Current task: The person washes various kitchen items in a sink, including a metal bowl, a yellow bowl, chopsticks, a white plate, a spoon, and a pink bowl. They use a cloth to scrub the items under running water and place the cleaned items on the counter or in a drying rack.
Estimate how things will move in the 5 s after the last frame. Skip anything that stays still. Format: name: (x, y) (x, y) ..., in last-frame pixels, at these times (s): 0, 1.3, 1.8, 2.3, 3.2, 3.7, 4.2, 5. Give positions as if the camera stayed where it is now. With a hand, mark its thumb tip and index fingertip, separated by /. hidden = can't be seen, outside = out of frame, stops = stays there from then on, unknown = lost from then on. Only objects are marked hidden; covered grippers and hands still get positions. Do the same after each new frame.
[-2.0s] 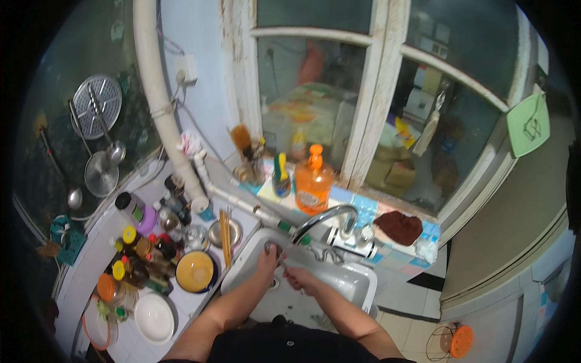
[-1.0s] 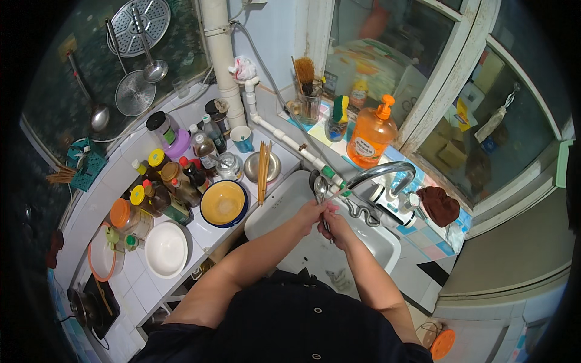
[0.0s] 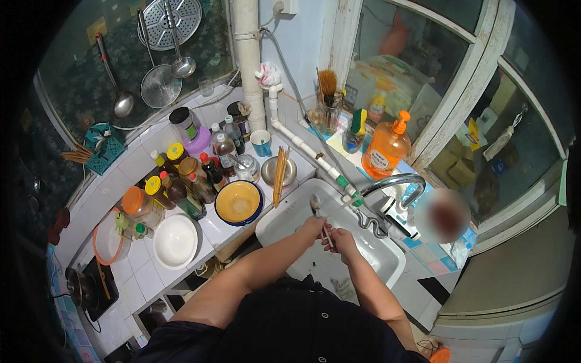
metal spoons: (320, 220) (326, 220) (325, 226) (331, 231) (321, 210) (318, 211) (284, 198) (84, 126)
left hand: (324, 218)/(326, 221) (332, 210)/(333, 211) (333, 217)/(332, 227) (337, 215)/(340, 216) (318, 199)/(316, 198) (309, 202)/(311, 197) (274, 190)/(278, 184) (80, 128)/(80, 120)
right hand: (332, 228)/(327, 235) (334, 213)/(329, 214) (339, 215)/(335, 215) (338, 212)/(335, 212) (325, 224)/(323, 230) (332, 221)/(325, 228) (340, 214)/(329, 215) (330, 214)/(323, 212)

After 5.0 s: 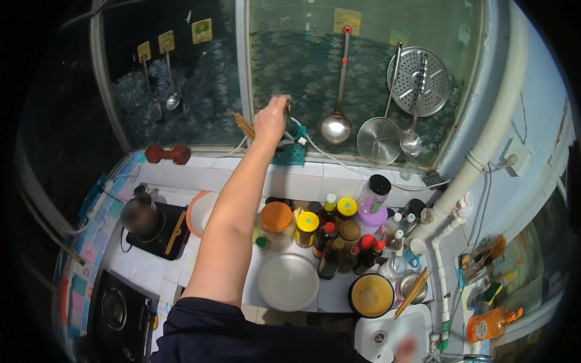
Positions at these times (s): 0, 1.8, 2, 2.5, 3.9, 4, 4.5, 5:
bunch of wooden chopsticks: (412, 293) (422, 322) (430, 362) (421, 359) outside outside outside (425, 359)
left hand: (281, 109)/(286, 101) (406, 326)/(407, 320) (409, 357)/(412, 352) (426, 358)/(420, 349) (424, 332)/(421, 334) (426, 329)/(422, 330) (426, 325)/(422, 328) (439, 345)/(437, 349)
right hand: (415, 341)/(412, 336) outside (412, 362)/(426, 352) outside outside outside outside (420, 359)/(410, 360)

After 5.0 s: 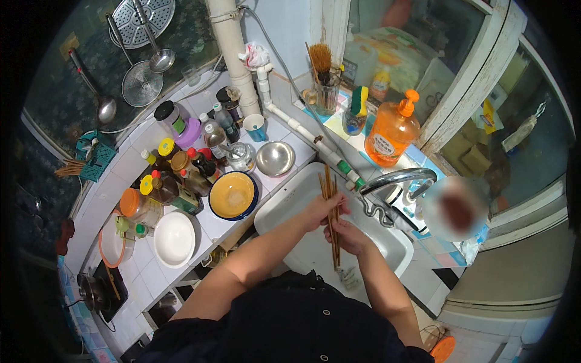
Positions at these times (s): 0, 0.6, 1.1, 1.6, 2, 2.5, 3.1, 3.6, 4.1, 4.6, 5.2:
bunch of wooden chopsticks: (331, 218) (322, 189) (335, 210) (353, 227) (352, 225) (346, 228) (335, 227) (335, 228) (329, 221) (335, 217) (319, 186)
left hand: (338, 192)/(345, 198) (334, 185)/(339, 189) (342, 197)/(347, 197) (344, 214)/(346, 212) (335, 214)/(340, 210) (324, 200)/(325, 197) (339, 218)/(343, 215) (347, 221)/(348, 223) (344, 210)/(346, 210) (350, 197)/(343, 187) (319, 162)/(325, 174)
right hand: (333, 220)/(324, 226) (347, 215)/(333, 216) (356, 234)/(348, 234) (381, 250)/(376, 250) (381, 246)/(376, 247) (372, 248)/(369, 249) (364, 248)/(360, 248) (345, 203)/(340, 194) (348, 184)/(340, 181) (347, 197)/(335, 193) (335, 218)/(328, 225)

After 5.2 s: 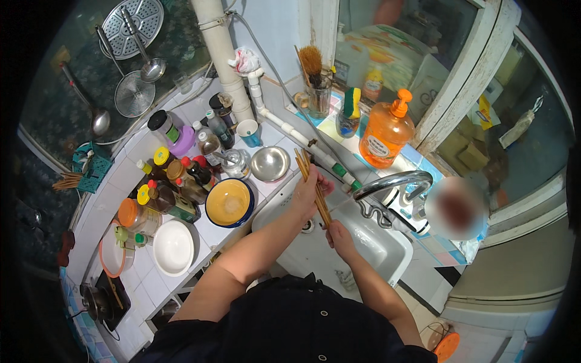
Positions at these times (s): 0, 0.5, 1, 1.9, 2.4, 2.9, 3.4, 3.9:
bunch of wooden chopsticks: (314, 191) (337, 223) (336, 220) (102, 182) (50, 169) (64, 171) hidden hidden
left hand: (312, 167)/(319, 178) (342, 207)/(345, 215) (340, 204)/(336, 205) (97, 172)/(102, 176) (44, 163)/(45, 170) (61, 164)/(59, 172) (53, 168)/(42, 164) (131, 205)/(132, 198)
right hand: (331, 222)/(325, 229) (363, 236)/(350, 239) (357, 237)/(349, 241) (300, 205)/(291, 207) (293, 205)/(290, 206) (293, 205)/(290, 205) (266, 205)/(275, 208) (255, 202)/(267, 194)

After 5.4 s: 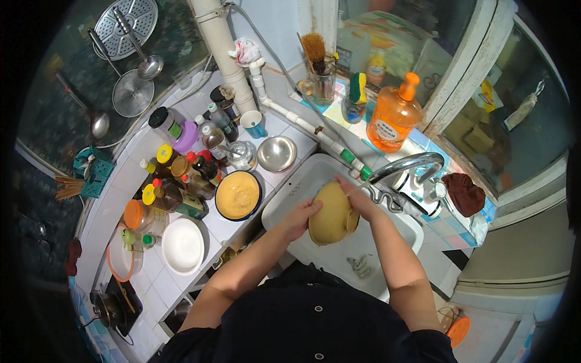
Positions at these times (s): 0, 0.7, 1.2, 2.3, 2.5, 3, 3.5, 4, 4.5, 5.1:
yellow bowl with dark rim: (332, 214) (333, 196) (319, 195) (324, 204) (329, 201) (325, 230) (292, 226) (163, 257) (157, 285) (155, 285)
yellow bowl with dark rim: (238, 195) (238, 195) (238, 195) (238, 195) (238, 195) (238, 195) (238, 195) (238, 195) (242, 192) (269, 196)
left hand: (320, 202)/(328, 201) (326, 199)/(331, 196) (334, 215)/(334, 203) (334, 225)/(332, 217) (318, 225)/(318, 214) (332, 213)/(336, 212) (293, 220)/(295, 213) (185, 274)/(184, 266) (171, 296)/(170, 288) (203, 263)/(192, 247)
right hand: (342, 183)/(337, 179) (343, 200)/(345, 201) (344, 199)/(335, 199) (346, 207)/(334, 206) (347, 211)/(338, 210) (328, 213)/(330, 194) (330, 204)/(323, 205) (280, 199)/(284, 202) (264, 196)/(271, 203) (297, 210)/(300, 203)

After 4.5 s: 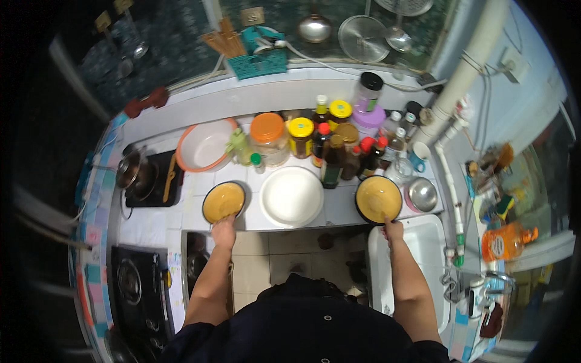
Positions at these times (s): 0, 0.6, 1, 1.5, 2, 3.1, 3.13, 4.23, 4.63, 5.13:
yellow bowl with dark rim: (379, 199) (409, 225) (443, 270) (435, 282) (449, 255) (446, 261) (446, 261) (438, 269) (435, 270) (435, 274)
left hand: (230, 223)/(234, 216) (312, 230)/(319, 210) (413, 277)/(421, 276) (437, 266)/(436, 267) (442, 254)/(445, 254) (425, 277)/(425, 276) (424, 276)/(424, 275) (417, 268)/(417, 264) (425, 256)/(431, 253) (428, 266)/(430, 251)
right hand: (386, 215)/(384, 224) (409, 249)/(413, 245) (437, 287)/(437, 286) (443, 255)/(446, 247) (441, 269)/(435, 259) (449, 275)/(436, 268) (449, 275)/(435, 268) (432, 287)/(429, 280) (422, 287)/(419, 280) (424, 281)/(424, 277)

